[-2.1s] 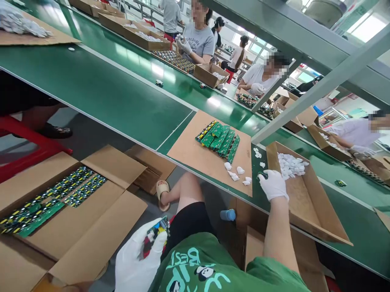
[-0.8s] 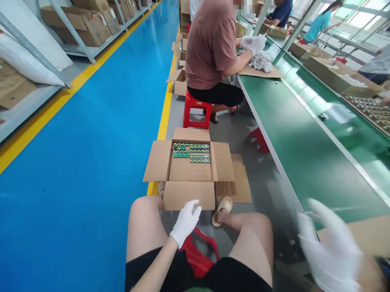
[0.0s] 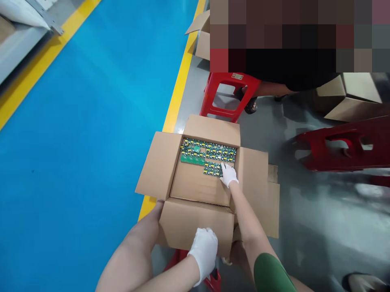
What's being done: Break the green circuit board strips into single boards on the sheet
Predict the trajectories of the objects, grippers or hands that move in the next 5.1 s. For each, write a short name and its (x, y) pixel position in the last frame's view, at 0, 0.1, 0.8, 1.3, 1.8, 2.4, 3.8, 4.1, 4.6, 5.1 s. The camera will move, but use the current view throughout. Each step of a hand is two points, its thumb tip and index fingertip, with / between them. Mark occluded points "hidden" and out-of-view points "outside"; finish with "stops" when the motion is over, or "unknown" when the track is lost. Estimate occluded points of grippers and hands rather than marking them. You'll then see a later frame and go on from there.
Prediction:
stack of green circuit board strips: (216, 170) (216, 171) (216, 181) (210, 183) (211, 185) (212, 188) (208, 185) stops
left hand: (214, 252)/(210, 237) (213, 250)/(209, 236) (215, 253)/(215, 237) (215, 255)/(215, 237) (216, 250)/(217, 235) (214, 258)/(218, 246) (217, 256)/(219, 237) stops
right hand: (219, 176)/(221, 166) (218, 181)/(222, 169) (220, 184)/(223, 182) (210, 189)/(216, 181) (198, 165)/(201, 160) (189, 175)/(192, 166) (206, 193)/(213, 183) (209, 193)/(212, 182) (209, 194)/(208, 184) (210, 190)/(216, 179)

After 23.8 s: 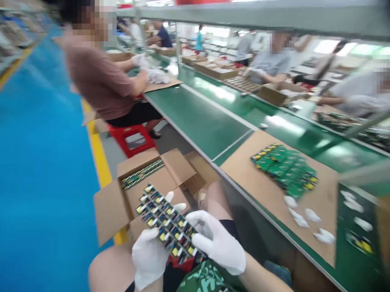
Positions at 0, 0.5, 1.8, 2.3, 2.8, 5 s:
stack of green circuit board strips: (169, 225) (214, 200) (288, 172) (284, 161) stops
green circuit board strip: hidden hidden (334, 191) (291, 172) (239, 200) (226, 221)
left hand: (157, 226)/(169, 196) (212, 199)/(212, 198) (301, 153)/(286, 142) (308, 174)/(291, 157) (231, 219)/(229, 198) (227, 224)/(223, 228)
right hand: (191, 238)/(187, 223) (258, 213)/(245, 200) (353, 219)/(335, 206) (278, 200)/(286, 191) (259, 196)/(253, 167) unknown

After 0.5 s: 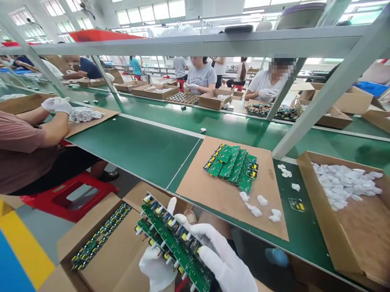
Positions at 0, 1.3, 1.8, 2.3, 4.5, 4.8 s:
stack of green circuit board strips: (174, 242) (237, 169) (231, 160) stops
green circuit board strip: hidden (263, 177) (227, 177) (172, 250) (175, 276) (163, 280)
left hand: (162, 250)/(165, 246) (235, 153)/(224, 146) (231, 180)/(221, 165) (172, 277)/(169, 246) (173, 283)/(176, 286) (170, 277)/(176, 277)
right hand: (200, 247)/(193, 232) (277, 198)/(269, 189) (229, 209)/(234, 194) (183, 237)/(175, 202) unknown

